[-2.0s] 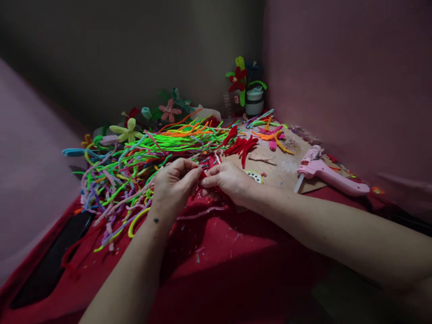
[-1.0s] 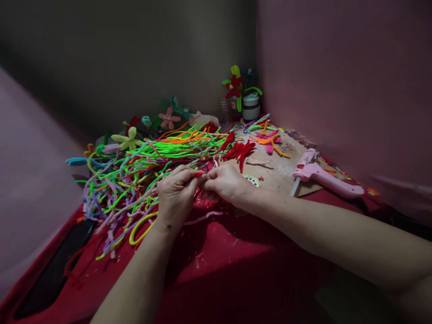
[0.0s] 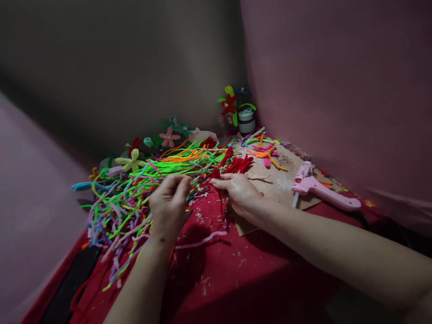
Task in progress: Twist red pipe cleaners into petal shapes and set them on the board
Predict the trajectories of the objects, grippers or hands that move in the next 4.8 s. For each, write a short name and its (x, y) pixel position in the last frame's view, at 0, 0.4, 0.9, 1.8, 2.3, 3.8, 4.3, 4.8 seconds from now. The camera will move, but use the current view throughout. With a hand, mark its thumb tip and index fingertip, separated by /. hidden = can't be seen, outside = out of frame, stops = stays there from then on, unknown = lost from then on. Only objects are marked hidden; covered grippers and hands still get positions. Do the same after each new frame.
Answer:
red pipe cleaner petal: (215, 174) (211, 181) (208, 184) (208, 192) (209, 190) (209, 191) (208, 162) (228, 153)
left hand: (194, 183)/(195, 186) (211, 191)/(210, 186) (211, 191)/(210, 194) (207, 202)/(208, 205) (206, 200)/(205, 204) (208, 201)/(209, 205) (210, 176)/(207, 178) (226, 154)/(222, 161)
right hand: (208, 183)/(213, 182) (206, 186)/(210, 181) (207, 184)/(212, 187) (210, 197)/(215, 198) (208, 193)/(206, 199) (205, 193)/(206, 196) (203, 233)/(205, 236) (197, 228)/(200, 230)

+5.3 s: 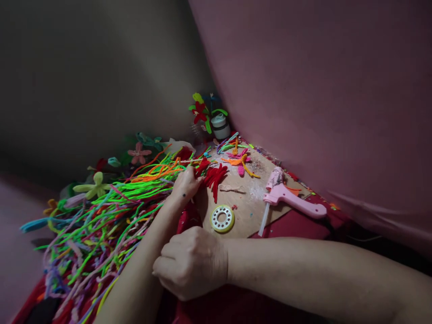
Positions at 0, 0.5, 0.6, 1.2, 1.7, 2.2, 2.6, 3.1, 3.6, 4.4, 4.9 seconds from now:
left hand: (204, 177)/(197, 175) (202, 179)/(198, 172) (202, 178)/(198, 171) (202, 175)/(198, 172) (192, 168)/(193, 170) unknown

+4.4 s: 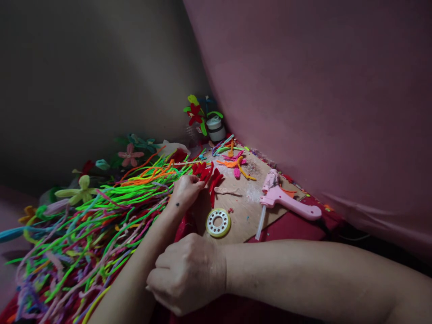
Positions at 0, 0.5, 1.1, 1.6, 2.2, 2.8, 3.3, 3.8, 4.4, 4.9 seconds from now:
bunch of red pipe cleaner petals: (215, 181) (215, 179) (212, 181) (207, 189) stops
left hand: (204, 184)/(202, 190) (214, 184)/(208, 192) (210, 188)/(208, 193) (190, 210)/(188, 216) (157, 268)/(154, 279) (171, 226)/(173, 228) (177, 236)/(181, 240) (176, 233)/(180, 236) (178, 162)/(179, 160) (175, 164)/(179, 164)
right hand: (150, 292)/(162, 286) (150, 294)/(163, 288) (149, 295)/(162, 288) (153, 291)/(163, 286) (157, 264)/(161, 267) (168, 158)/(170, 162) (180, 154)/(183, 151) (179, 156)/(182, 155) (177, 156)/(179, 156) (183, 144)/(184, 144)

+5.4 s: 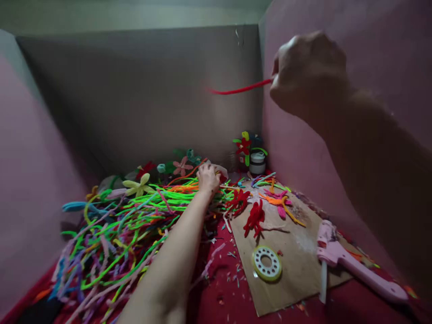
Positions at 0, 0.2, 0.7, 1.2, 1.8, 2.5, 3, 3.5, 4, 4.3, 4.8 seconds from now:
long red pipe cleaner: (243, 89) (176, 129) (191, 203) (216, 224) (214, 229) (222, 230) (224, 233) (219, 231) (216, 232) stops
left hand: (222, 176)/(220, 168) (222, 173)/(212, 160) (192, 206)/(193, 202) (221, 227)/(218, 225) (220, 233)/(224, 229) (219, 233)/(220, 237) (228, 237)/(223, 245) (225, 236)/(224, 233) (222, 235)/(219, 238) (223, 238)/(218, 241) (224, 237)/(221, 242)
right hand: (277, 83)/(274, 72) (268, 143)/(262, 143) (252, 198)/(248, 196) (222, 225)/(221, 223) (219, 247)/(218, 258) (225, 239)/(226, 240) (229, 239)/(232, 235) (222, 242)/(230, 241) (223, 248)/(226, 242) stops

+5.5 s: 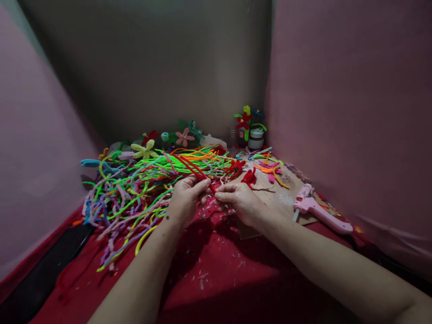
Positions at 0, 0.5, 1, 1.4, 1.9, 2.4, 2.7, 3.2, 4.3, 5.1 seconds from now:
long red pipe cleaner: (209, 182) (211, 182) (215, 183) (211, 194) (216, 186) (214, 189) (209, 189) (212, 189) (214, 187) (215, 188)
left hand: (213, 181)/(209, 186) (218, 185)/(212, 191) (217, 188)/(221, 188) (215, 200)/(209, 205) (214, 189)/(213, 181) (218, 194)/(211, 200) (213, 189)/(207, 192) (214, 194)/(210, 201) (222, 198)/(219, 201) (222, 200)/(222, 205)
right hand: (214, 197)/(217, 199) (215, 195)/(217, 199) (221, 194)/(224, 196) (218, 201)/(220, 209) (219, 188)/(221, 194) (220, 198)/(220, 207) (214, 196)/(217, 205) (219, 193)/(209, 189) (217, 190)/(221, 194) (216, 191)/(224, 191)

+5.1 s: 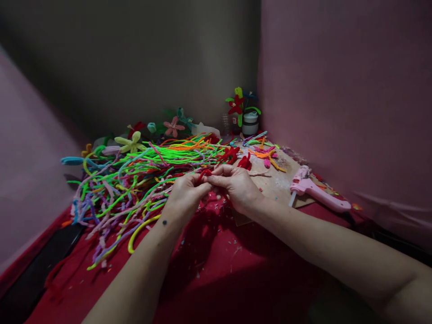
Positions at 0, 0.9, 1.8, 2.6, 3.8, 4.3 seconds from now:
long red pipe cleaner: (205, 176) (205, 176) (209, 167) (213, 172) (221, 177) (215, 172)
left hand: (213, 188)/(214, 193) (212, 190)/(212, 190) (210, 176)/(203, 175) (219, 182)/(216, 189) (227, 192)/(222, 191) (218, 179)/(215, 184)
right hand: (205, 179)/(215, 179) (206, 179)/(210, 181) (212, 172)/(219, 177) (212, 173)/(220, 178) (219, 167)/(225, 171) (214, 171)/(218, 171)

